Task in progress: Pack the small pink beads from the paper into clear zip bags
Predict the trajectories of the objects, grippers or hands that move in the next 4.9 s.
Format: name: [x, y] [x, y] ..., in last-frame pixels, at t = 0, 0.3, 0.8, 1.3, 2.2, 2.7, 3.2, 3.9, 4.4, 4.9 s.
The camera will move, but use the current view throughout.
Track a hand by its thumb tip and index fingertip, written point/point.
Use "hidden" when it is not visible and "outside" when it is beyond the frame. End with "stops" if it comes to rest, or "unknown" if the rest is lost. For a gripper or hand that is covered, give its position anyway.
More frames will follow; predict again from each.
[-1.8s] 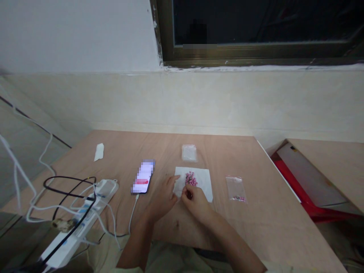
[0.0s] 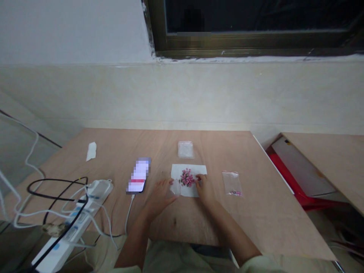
left hand: [175, 197]/[174, 182] [176, 193]/[175, 180] [176, 193]/[175, 180] [171, 198]/[168, 184] [176, 192]/[175, 179] stops
right hand: [196, 180]/[194, 178] [196, 179]/[193, 179] [192, 177]/[191, 177] [183, 194]/[180, 190] [193, 177]/[191, 177] [194, 177]/[191, 179] [198, 184]/[196, 182] [196, 182]/[194, 181] [192, 179]/[190, 177] [193, 179]/[192, 179]

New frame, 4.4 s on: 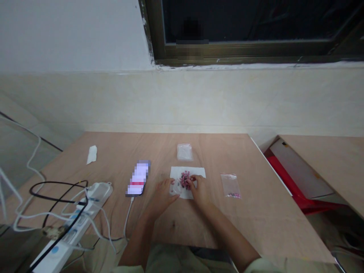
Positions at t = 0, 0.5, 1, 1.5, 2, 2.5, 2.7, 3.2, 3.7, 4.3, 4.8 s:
clear zip bag: [175, 187] [174, 186] [174, 186] [177, 182] [176, 189] [173, 183] [173, 184] [166, 184] [168, 182] [173, 185] [176, 180]
right hand: [190, 181]/[189, 179] [192, 181]/[191, 181] [196, 180]/[195, 181] [188, 178]/[188, 179] [180, 186]/[178, 188] [185, 181]/[184, 185] [184, 181]/[183, 183] [183, 182]/[182, 179] [185, 181]/[182, 181] [187, 177]/[189, 178] [186, 181]/[189, 178]

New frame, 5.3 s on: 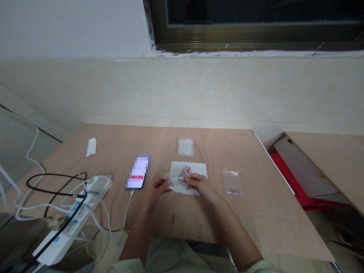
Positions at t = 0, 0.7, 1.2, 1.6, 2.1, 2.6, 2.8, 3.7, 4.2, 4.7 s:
clear zip bag: [176, 179] [177, 181] [177, 181] [176, 184] [175, 183] [168, 179] [167, 179] [168, 177] [177, 182] [180, 178]
left hand: [171, 182]/[170, 182] [175, 182]/[175, 182] [176, 180]/[177, 182] [176, 185]/[176, 184] [174, 185]/[174, 183] [167, 178]/[167, 176] [165, 179]/[165, 177] [163, 173]/[168, 173] [170, 179]/[173, 177] [170, 175]/[174, 173]
right hand: [185, 180]/[183, 178] [182, 184]/[179, 179] [180, 183]/[177, 179] [178, 186]/[178, 186] [178, 184]/[180, 191] [194, 172]/[194, 175] [194, 173]/[193, 172] [186, 172]/[186, 172] [185, 173]/[187, 172] [188, 170]/[189, 170]

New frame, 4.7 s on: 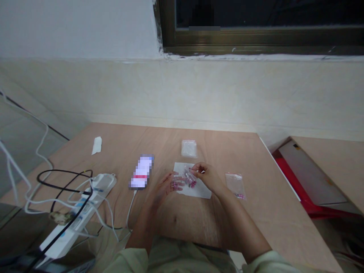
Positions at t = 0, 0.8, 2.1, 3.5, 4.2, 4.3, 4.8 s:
clear zip bag: [183, 179] [184, 187] [184, 190] hidden [235, 186] stops
left hand: [174, 175]/[178, 174] [179, 185]/[181, 181] [185, 189]/[186, 191] [172, 182]/[173, 183] [171, 189]/[172, 187] stops
right hand: [192, 171]/[192, 171] [188, 184]/[182, 182] [187, 187]/[188, 189] unknown

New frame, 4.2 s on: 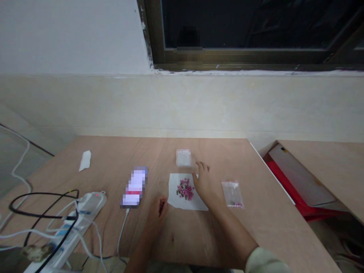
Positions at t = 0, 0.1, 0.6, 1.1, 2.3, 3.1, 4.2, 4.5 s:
clear zip bag: [184, 158] [184, 158] [182, 159] [184, 193] [173, 211] [174, 195] [173, 189] [175, 188]
left hand: [167, 204]/[168, 201] [167, 204]/[168, 202] [166, 203]/[168, 203] [171, 200]/[174, 195] [167, 211]/[168, 204] [175, 205]/[174, 188] [176, 199]/[174, 184] [178, 197]/[175, 183]
right hand: [197, 173]/[197, 164] [188, 167]/[186, 159] [183, 164]/[180, 162] [196, 190]/[193, 196] [177, 213]/[178, 218] [196, 188]/[193, 187] [191, 186]/[190, 187] [184, 181]/[184, 182]

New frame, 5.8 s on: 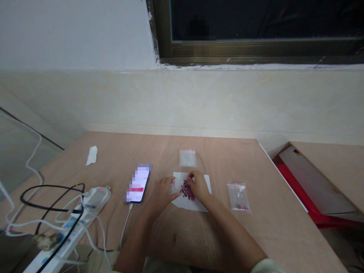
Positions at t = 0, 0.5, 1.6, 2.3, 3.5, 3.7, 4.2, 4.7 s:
clear zip bag: [177, 185] [176, 185] [176, 186] [177, 183] [179, 186] [181, 196] [185, 194] [186, 200]
left hand: [178, 193]/[175, 180] [178, 193]/[176, 179] [178, 194]/[175, 182] [180, 190]/[177, 177] [182, 191]/[177, 179] [176, 189]/[177, 187] [178, 186]/[179, 188] [185, 193]/[186, 196]
right hand: [188, 178]/[187, 178] [192, 181]/[191, 181] [190, 185]/[189, 184] [182, 178]/[181, 178] [183, 188]/[182, 188] [188, 188]/[187, 189] [193, 185]/[195, 188] [189, 192]/[190, 194]

